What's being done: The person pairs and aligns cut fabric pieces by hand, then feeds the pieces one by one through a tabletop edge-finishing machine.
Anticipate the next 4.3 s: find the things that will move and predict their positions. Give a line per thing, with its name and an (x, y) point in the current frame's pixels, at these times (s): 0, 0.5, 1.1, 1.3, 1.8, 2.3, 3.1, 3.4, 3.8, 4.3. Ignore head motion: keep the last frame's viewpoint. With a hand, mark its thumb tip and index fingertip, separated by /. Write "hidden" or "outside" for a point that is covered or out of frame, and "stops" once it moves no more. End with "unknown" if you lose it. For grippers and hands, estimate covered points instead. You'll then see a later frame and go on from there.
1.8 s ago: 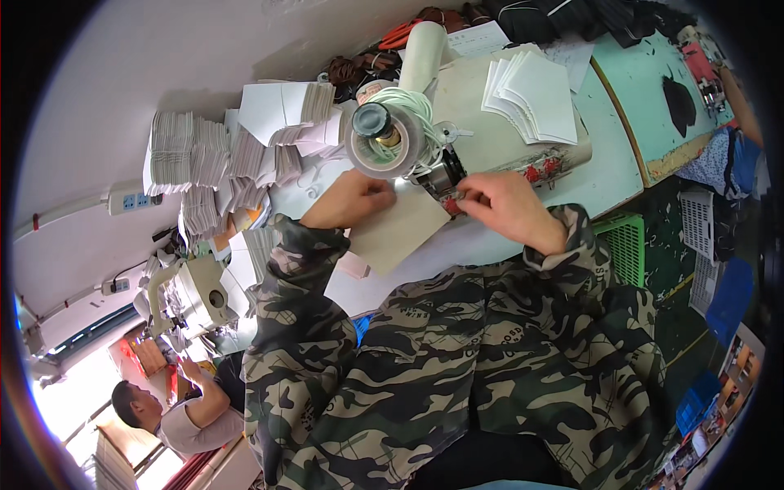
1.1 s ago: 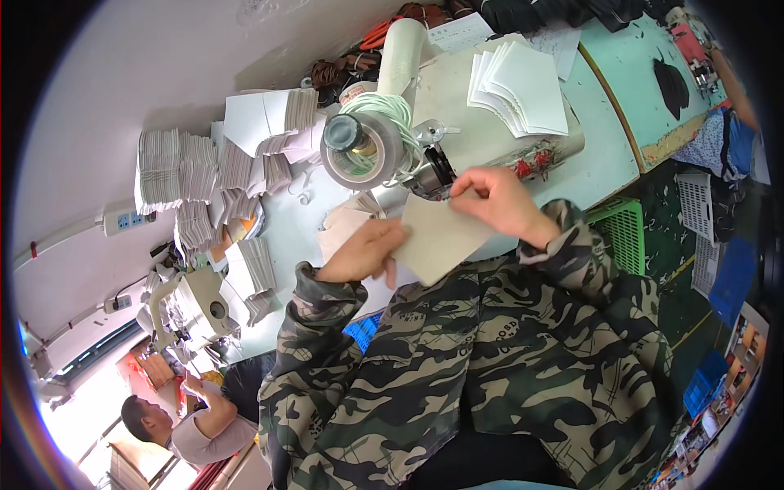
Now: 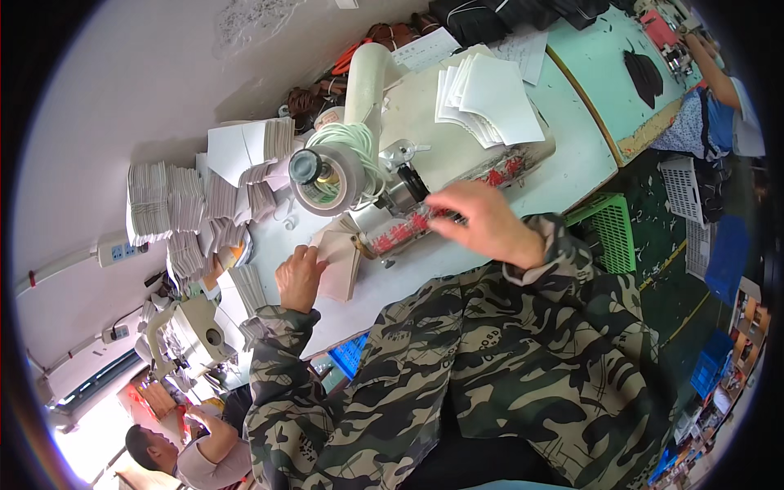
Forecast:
beige cut fabric piece: (336, 262) (324, 273) (364, 254) (410, 230) (434, 211) (395, 252) (509, 100) stops
left hand: (325, 263)/(315, 254) (314, 262)/(314, 258) (353, 231)/(355, 226) (389, 216)/(376, 215) (381, 220)/(380, 223) (363, 241)/(367, 250) (331, 268)/(322, 249) (326, 263)/(316, 244) (330, 251)/(320, 231) (315, 276)/(307, 267)
right hand: (441, 219)/(439, 195) (428, 253)/(422, 234) (413, 209)/(402, 181) (422, 189)/(408, 164) (429, 185)/(415, 160) (429, 244)/(434, 243) (506, 181)/(505, 156) outside unknown

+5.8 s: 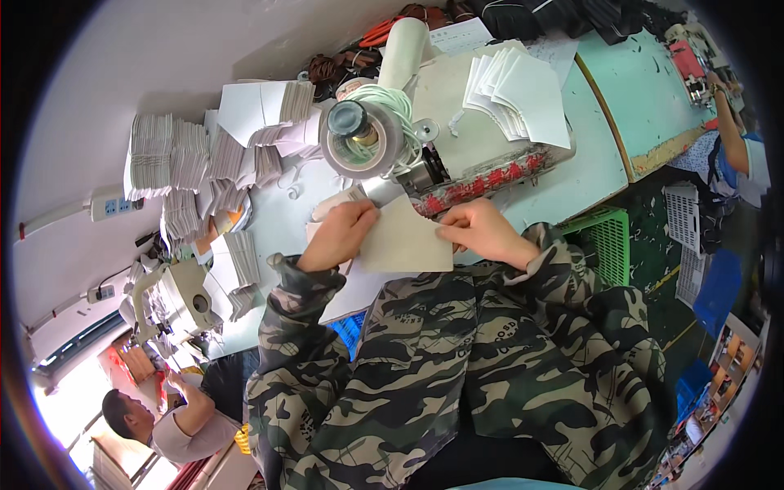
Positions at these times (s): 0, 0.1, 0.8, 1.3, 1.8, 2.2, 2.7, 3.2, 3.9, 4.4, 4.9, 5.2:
beige cut fabric piece: (403, 241) (398, 236) (534, 96) (534, 96) (534, 96) (534, 96) hidden hidden hidden hidden hidden hidden
beige cut fabric piece: hidden hidden (344, 238) (384, 240) (455, 193) (402, 242) (529, 95) (534, 90) (534, 90) (534, 90) hidden hidden
beige cut fabric piece: hidden hidden hidden hidden hidden hidden (342, 244) (350, 278) (448, 191) (399, 233) (527, 95) (527, 95)
left hand: (378, 214)/(377, 222) (373, 207)/(369, 212) (334, 238)/(324, 229) (367, 226)/(367, 221) (407, 195)/(395, 199) (373, 216)/(376, 228) (339, 211)/(329, 199) (344, 258)/(338, 256) (392, 197)/(393, 192) (376, 200)/(374, 202) (335, 235)/(324, 223) (330, 245)/(322, 237)
right hand: (440, 229)/(442, 231) (436, 232)/(436, 235) (518, 164)/(520, 146) (442, 219)/(437, 201) (452, 158)/(445, 139) (438, 231)/(438, 227) (546, 141)/(544, 125) (444, 247)/(439, 222) (446, 161)/(436, 132) (430, 228)/(433, 227) (556, 130)/(558, 111) (458, 221)/(456, 201)

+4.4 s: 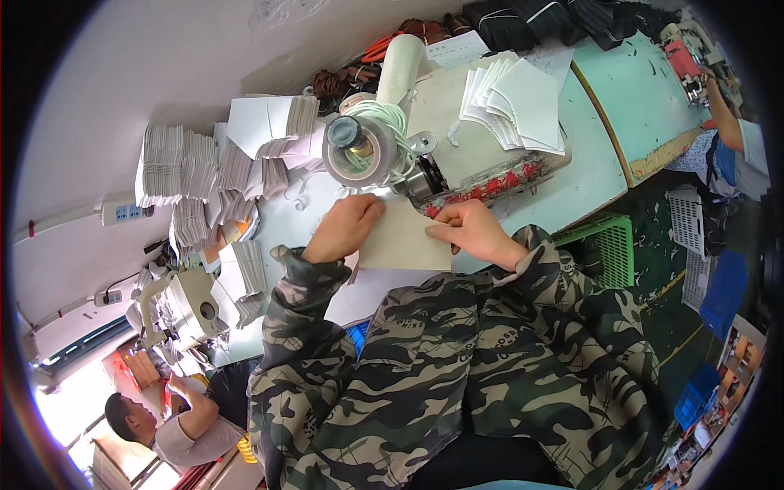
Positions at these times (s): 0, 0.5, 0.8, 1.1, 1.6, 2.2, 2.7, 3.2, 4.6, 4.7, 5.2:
beige cut fabric piece: (403, 239) (527, 104) (527, 104) (527, 104) (527, 104) (527, 104) (527, 104) (527, 104) hidden hidden hidden
beige cut fabric piece: hidden (346, 246) (346, 246) (340, 247) (342, 246) (338, 245) (380, 243) (450, 214) (529, 106) stops
left hand: (382, 206)/(380, 208) (341, 241)/(330, 229) (336, 250)/(328, 243) (327, 255)/(320, 247) (326, 257)/(322, 248) (321, 249)/(318, 241) (379, 215)/(374, 218) (403, 219)/(409, 224) (331, 245)/(327, 232) (334, 256)/(331, 243) (330, 253)/(323, 245)
right hand: (433, 233)/(436, 233) (552, 137)/(554, 119) (460, 225)/(459, 206) (463, 221)/(460, 205) (448, 246)/(446, 230) (452, 259)/(450, 246) (436, 226)/(437, 215) (456, 177)/(449, 164) (453, 246)/(449, 228) (446, 257)/(442, 239) (437, 268)/(436, 254)

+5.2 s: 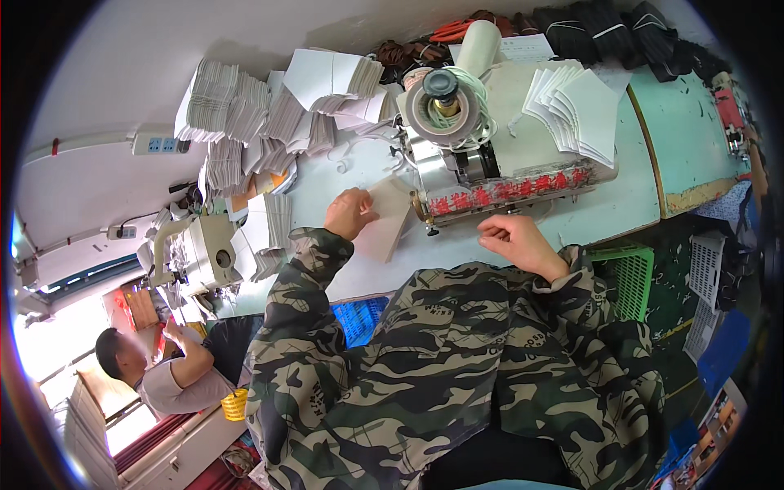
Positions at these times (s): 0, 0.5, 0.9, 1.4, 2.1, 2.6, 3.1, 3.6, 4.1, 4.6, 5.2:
beige cut fabric piece: (383, 218) (432, 223) (482, 192) (473, 227) (562, 124) (608, 106) (608, 106) (608, 106) (608, 106) hidden hidden
beige cut fabric piece: hidden hidden hidden hidden (388, 214) (390, 217) (428, 201) (503, 197) (493, 196) (589, 108) (589, 108)
beige cut fabric piece: hidden hidden hidden hidden hidden hidden hidden hidden hidden (392, 209) (428, 205)
left hand: (373, 213)/(367, 203) (436, 199)/(434, 204) (463, 167)/(467, 154) (443, 188)/(448, 207) (412, 162)/(398, 156) (392, 207)/(384, 202) (432, 174)/(429, 175) (470, 187)/(466, 205) (457, 161)/(447, 165) (383, 207)/(373, 197) (436, 177)/(430, 179)
right hand: (483, 243)/(482, 230) (473, 209)/(472, 211) (504, 159)/(497, 126) (493, 206)/(497, 205) (599, 156)/(602, 140) (497, 230)/(495, 208) (500, 200)/(503, 189) (526, 168)/(523, 156) (528, 202)/(521, 194) (538, 184)/(544, 164) (493, 208)/(492, 198)

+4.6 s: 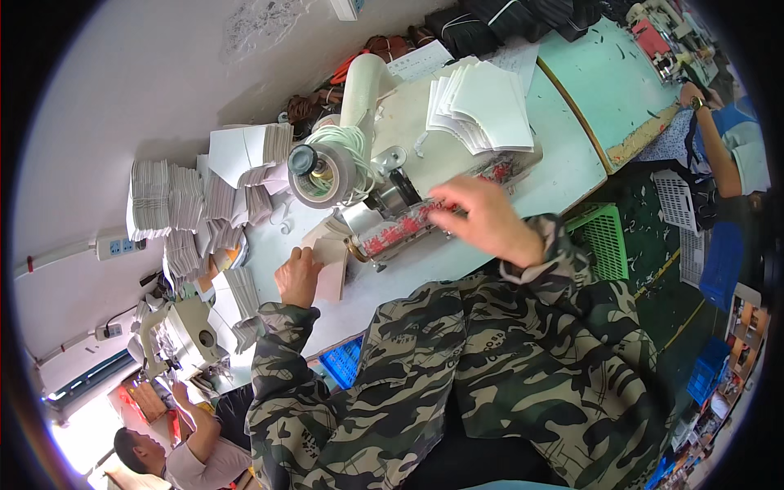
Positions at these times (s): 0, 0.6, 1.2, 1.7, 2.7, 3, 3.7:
beige cut fabric piece: (328, 266) (354, 257) (408, 248) (404, 235) (496, 107) stops
beige cut fabric piece: hidden hidden hidden hidden (357, 275) (372, 247) (379, 253)
left hand: (321, 266)/(309, 260) (348, 233)/(346, 234) (367, 245)/(381, 255) (361, 219)/(358, 227) (355, 250)/(354, 248) (363, 207)/(363, 194) (356, 223)/(355, 227)
right hand: (440, 213)/(440, 191) (406, 247)/(405, 236) (412, 219)/(411, 211) (440, 231)/(433, 221) (404, 257)/(403, 247) (404, 209)/(402, 190) (408, 246)/(410, 248)

